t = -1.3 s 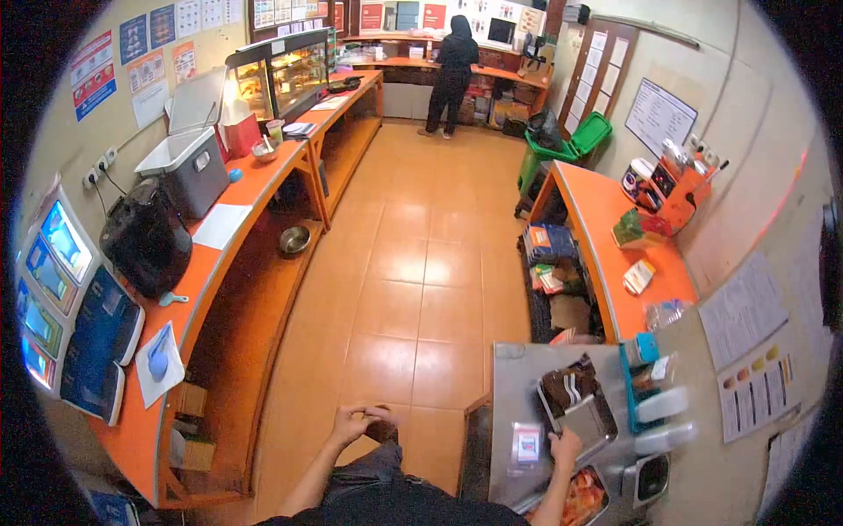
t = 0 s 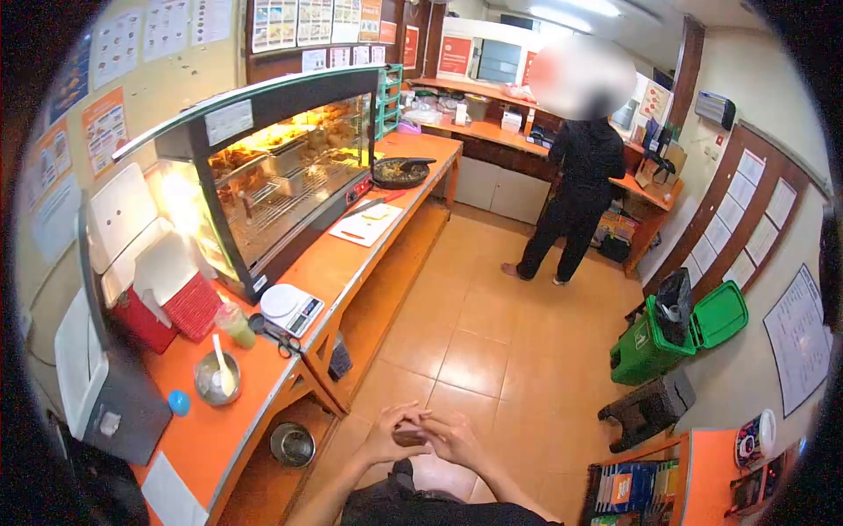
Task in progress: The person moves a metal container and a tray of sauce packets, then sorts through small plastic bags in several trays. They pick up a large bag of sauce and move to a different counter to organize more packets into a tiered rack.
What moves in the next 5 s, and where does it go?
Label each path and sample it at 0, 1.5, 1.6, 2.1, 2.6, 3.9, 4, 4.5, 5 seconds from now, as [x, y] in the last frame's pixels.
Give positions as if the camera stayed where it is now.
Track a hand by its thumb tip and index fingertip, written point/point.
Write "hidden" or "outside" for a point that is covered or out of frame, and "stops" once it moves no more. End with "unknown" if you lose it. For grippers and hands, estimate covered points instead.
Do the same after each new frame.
clear bag of brown sauce: [410, 435] [467, 109] [460, 101] [431, 88] [425, 84] [406, 79] [412, 78] [419, 83] [392, 82]
bunch of small clear sauce packets: hidden [386, 80] [386, 80] [386, 80] [384, 81] [378, 85] [377, 87] stops
left hand: [427, 441]/[422, 419] [466, 137]/[466, 138] [455, 127]/[454, 128] [400, 77]/[394, 78] [386, 80]/[383, 81] [381, 79]/[379, 81] [379, 81]/[375, 81] [375, 85]/[367, 79] [376, 74]/[368, 75]
right hand: [425, 436]/[424, 428] [470, 107]/[469, 105] [461, 99]/[460, 97] [432, 84]/[431, 84] [422, 80]/[422, 81] [407, 77]/[407, 76] [412, 76]/[412, 76] [418, 80]/[417, 80] [392, 77]/[390, 78]

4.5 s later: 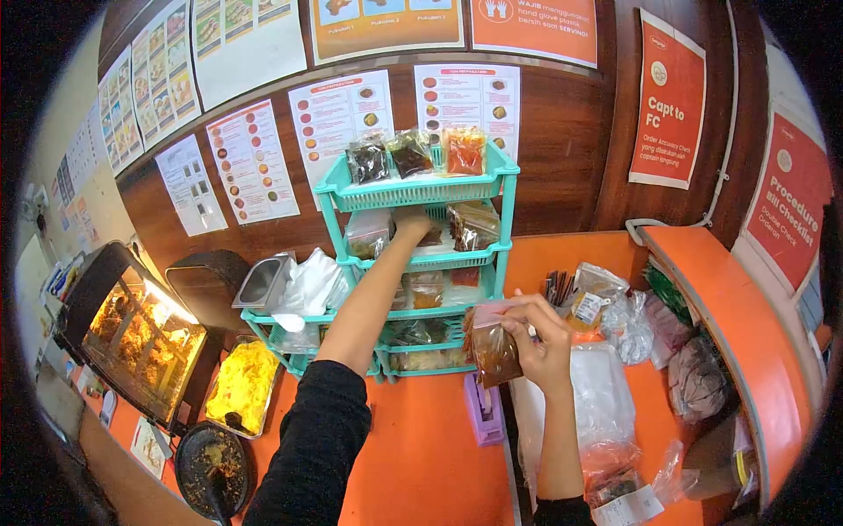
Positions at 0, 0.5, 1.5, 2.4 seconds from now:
clear bag of brown sauce: [497, 345] [431, 247] [425, 225] hidden
bunch of small clear sauce packets: [432, 237] [407, 240] [421, 242] [430, 230]
left hand: [436, 219]/[419, 191] [428, 185]/[419, 178] [421, 180]/[418, 177] [357, 432]/[359, 429]
right hand: [511, 319]/[509, 314] [437, 227]/[443, 222] [421, 227]/[424, 206] [452, 284]/[459, 275]

